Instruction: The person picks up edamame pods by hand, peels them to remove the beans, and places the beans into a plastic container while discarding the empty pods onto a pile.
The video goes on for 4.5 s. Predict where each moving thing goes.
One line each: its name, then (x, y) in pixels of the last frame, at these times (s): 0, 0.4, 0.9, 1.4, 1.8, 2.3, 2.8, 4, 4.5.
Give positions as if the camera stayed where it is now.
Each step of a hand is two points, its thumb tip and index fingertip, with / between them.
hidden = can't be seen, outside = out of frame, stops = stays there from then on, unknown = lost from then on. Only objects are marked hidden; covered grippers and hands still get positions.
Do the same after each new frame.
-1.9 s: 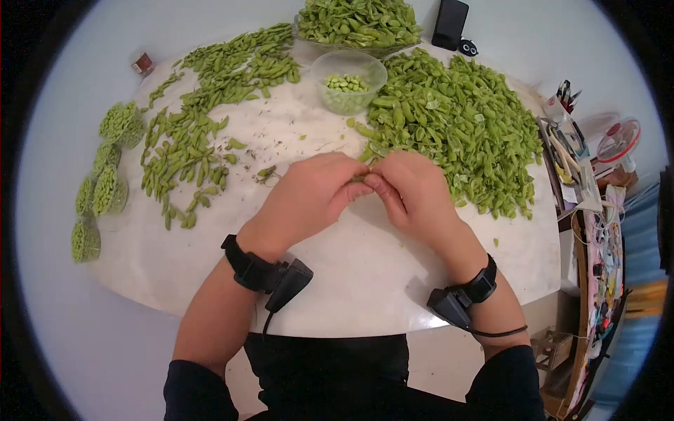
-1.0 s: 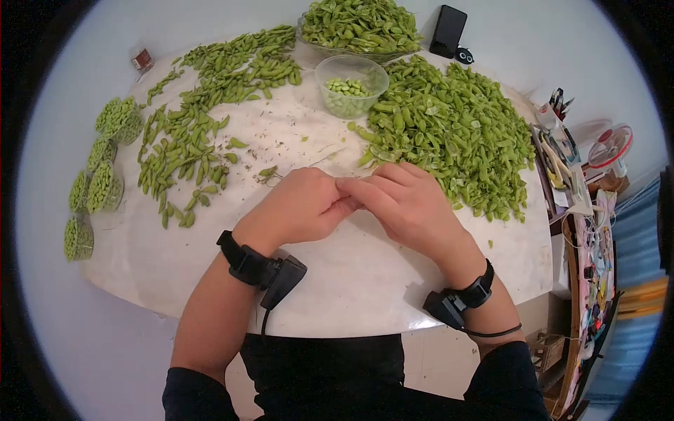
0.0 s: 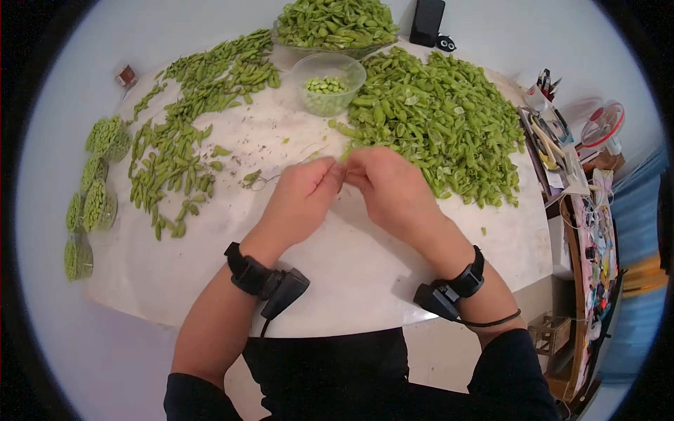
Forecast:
green edamame pod: (342, 165) (302, 137) (325, 150) (344, 162) (334, 182) (336, 188) (337, 186) hidden (332, 171)
left hand: (340, 170)/(340, 182) (292, 131)/(320, 145) (314, 142)/(346, 142) (351, 175)/(365, 153) (345, 188)/(371, 174) (351, 192)/(355, 183) (348, 191)/(359, 168) (337, 164)/(336, 169) (321, 156)/(330, 166)
right hand: (363, 185)/(350, 160) (368, 171)/(366, 162) (354, 159)/(346, 149) (357, 171)/(340, 189) (355, 189)/(322, 216) (359, 192)/(337, 218) (355, 186)/(338, 210) (343, 170)/(343, 179) (342, 169)/(336, 171)

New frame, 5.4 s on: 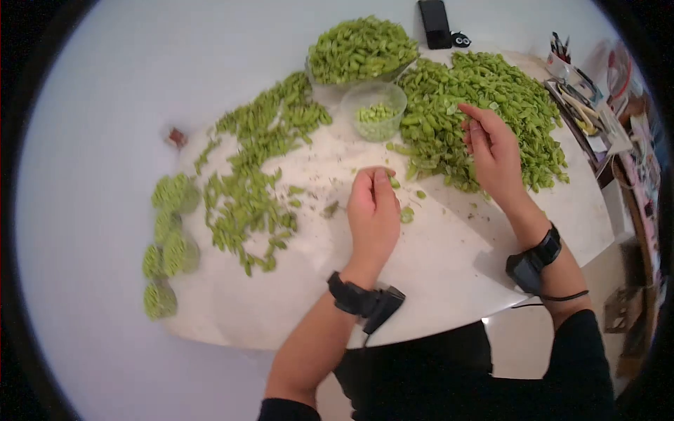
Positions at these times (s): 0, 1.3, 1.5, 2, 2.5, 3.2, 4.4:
green edamame pod: (394, 182) (407, 181) (411, 182) (418, 188) (412, 184) (410, 187) hidden
left hand: (382, 173)/(393, 179) (395, 174)/(403, 174) (398, 176)/(406, 175) (409, 184)/(413, 186) (403, 181)/(405, 188) stops
right hand: (474, 122)/(464, 109) (478, 112)/(484, 113) (431, 182)/(435, 176) (425, 185)/(423, 188) (415, 183)/(413, 190) (414, 185)/(417, 208) (487, 102)/(484, 122)

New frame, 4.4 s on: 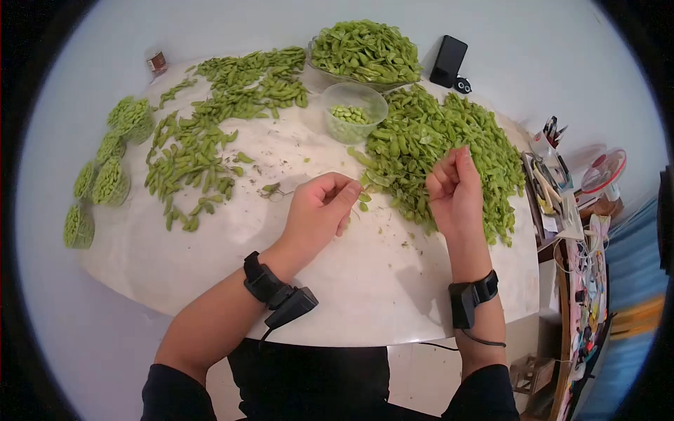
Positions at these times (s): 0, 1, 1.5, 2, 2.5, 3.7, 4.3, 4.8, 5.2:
green edamame pod: hidden hidden hidden hidden hidden hidden hidden (328, 197) (370, 208)
left hand: (354, 186)/(359, 194) (358, 187)/(362, 197) (357, 187)/(362, 197) (363, 184)/(367, 184) (357, 206)/(383, 205) (171, 189)/(169, 177) (175, 168)/(173, 164) (321, 192)/(335, 200) (371, 214)/(373, 210)
right hand: (466, 147)/(456, 163) (493, 149)/(483, 147) (481, 152)/(475, 144) (491, 153)/(488, 147) (495, 156)/(493, 147) (412, 177)/(418, 174) (403, 188)/(406, 181) (379, 206)/(383, 199) (376, 201)/(388, 213)

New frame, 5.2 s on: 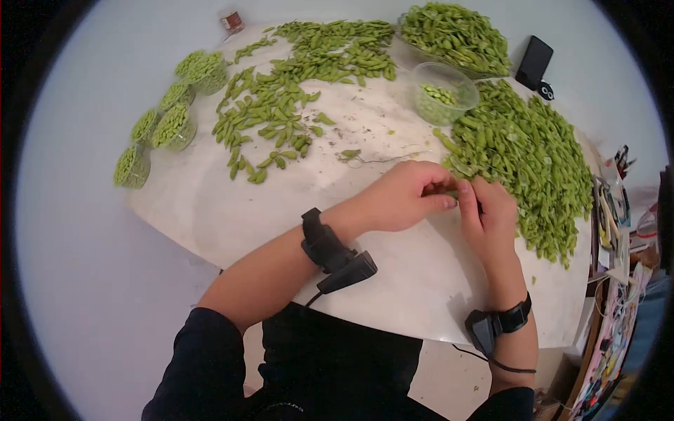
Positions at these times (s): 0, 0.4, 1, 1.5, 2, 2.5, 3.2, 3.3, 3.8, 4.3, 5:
green edamame pod: (453, 194) (455, 200) (450, 189) (452, 184) (450, 170) (453, 185) (451, 190) (451, 191) (449, 194) (450, 192) (450, 183)
left hand: (454, 200)/(455, 196) (450, 198)/(454, 206) (441, 179)/(451, 180) (442, 175)/(455, 175) (433, 163)/(446, 163) (444, 181)/(453, 183) (443, 187)/(445, 189) (442, 188)/(444, 190) (446, 191)/(443, 193) (442, 191)/(443, 194) (448, 180)/(453, 179)
right hand: (460, 187)/(470, 203) (461, 189)/(470, 186) (484, 187)/(479, 192) (479, 190)/(470, 178) (469, 190)/(484, 162) (459, 192)/(478, 174) (455, 199)/(474, 185) (454, 199)/(476, 189) (453, 200)/(485, 206) (454, 199)/(485, 207) (455, 197)/(476, 201)

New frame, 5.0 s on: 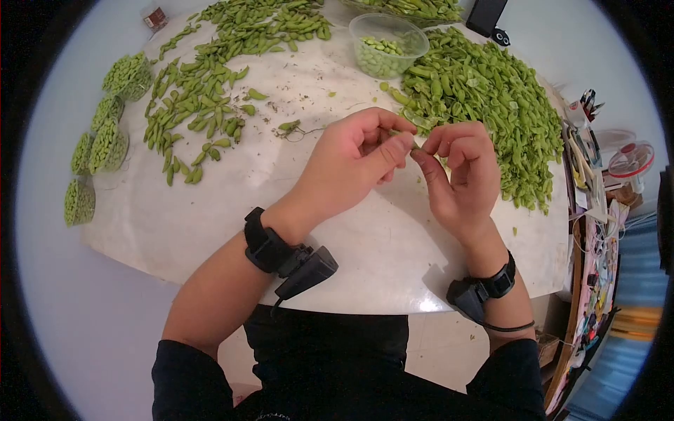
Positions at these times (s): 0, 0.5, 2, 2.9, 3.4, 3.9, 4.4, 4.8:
green edamame pod: (409, 141) (403, 149) (405, 146) (403, 151) (397, 168) (392, 175) (395, 166) (408, 134)
left hand: (406, 137)/(412, 136) (400, 145)/(397, 151) (403, 147)/(401, 137) (398, 135)/(386, 156) (397, 145)/(378, 170) (396, 154)/(379, 175) (401, 146)/(391, 165) (396, 129)/(397, 124)
right hand: (418, 156)/(444, 158) (414, 162)/(445, 163) (412, 157)/(440, 154) (406, 162)/(441, 155) (405, 175)/(435, 170) (400, 181)/(445, 180) (405, 174)/(443, 169) (418, 151)/(421, 142)

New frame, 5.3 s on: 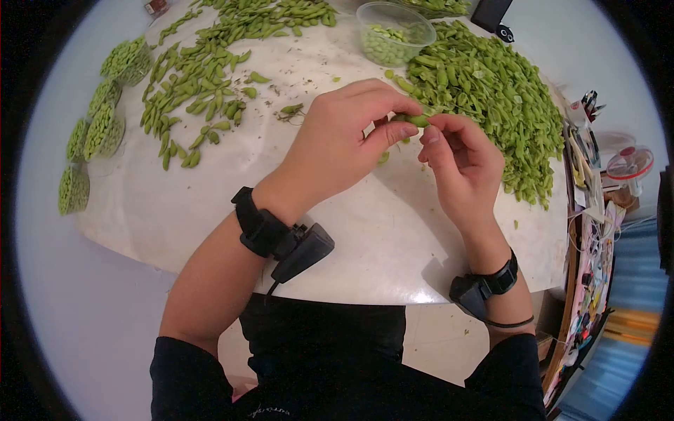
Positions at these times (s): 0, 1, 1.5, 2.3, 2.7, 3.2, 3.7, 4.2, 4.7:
green edamame pod: (414, 120) (411, 133) (411, 133) (400, 156) (396, 159) (405, 160) (411, 140) (414, 130) (417, 145)
left hand: (409, 124)/(413, 107) (381, 140)/(380, 129) (382, 140)/(374, 132) (373, 159)/(367, 156) (368, 165)/(362, 160) (378, 168)/(365, 161) (398, 144)/(383, 153) (412, 143)/(393, 141) (416, 143)/(405, 146)
right hand: (426, 134)/(426, 128) (409, 139)/(409, 129) (409, 138)/(406, 135) (404, 157)/(399, 167) (399, 163)/(397, 171) (398, 165)/(400, 165) (420, 137)/(411, 150) (431, 131)/(418, 147) (430, 136)/(430, 166)

